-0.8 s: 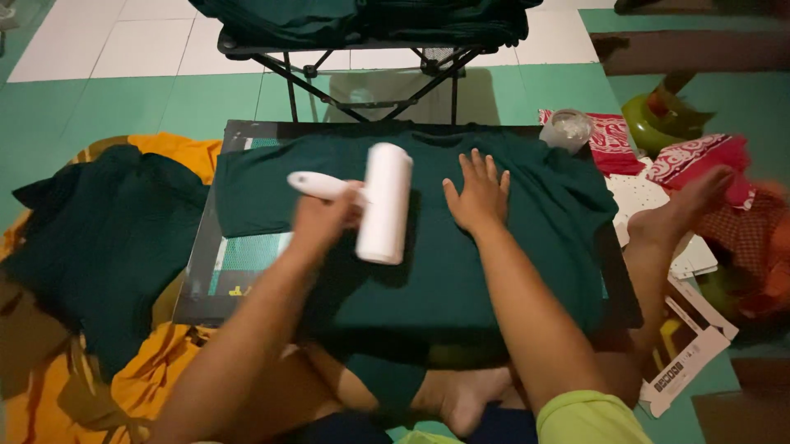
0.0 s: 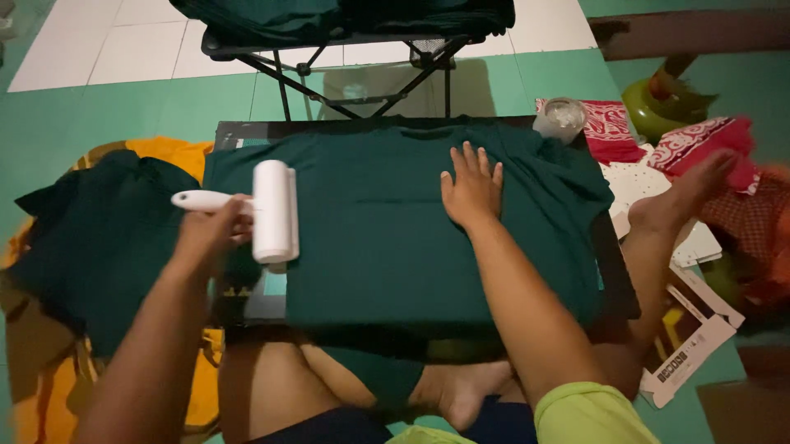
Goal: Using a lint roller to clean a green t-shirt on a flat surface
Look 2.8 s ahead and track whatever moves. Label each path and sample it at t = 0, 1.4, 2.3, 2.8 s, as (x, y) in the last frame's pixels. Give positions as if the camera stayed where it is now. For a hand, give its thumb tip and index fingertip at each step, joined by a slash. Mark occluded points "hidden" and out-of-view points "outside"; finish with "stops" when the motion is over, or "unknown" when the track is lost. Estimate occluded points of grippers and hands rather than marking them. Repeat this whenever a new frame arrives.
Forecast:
white lint roller: (269, 211) (253, 179) (252, 215) (297, 177)
left hand: (245, 196)/(239, 211) (219, 175)/(223, 169) (221, 206)/(222, 221) (264, 167)/(270, 171)

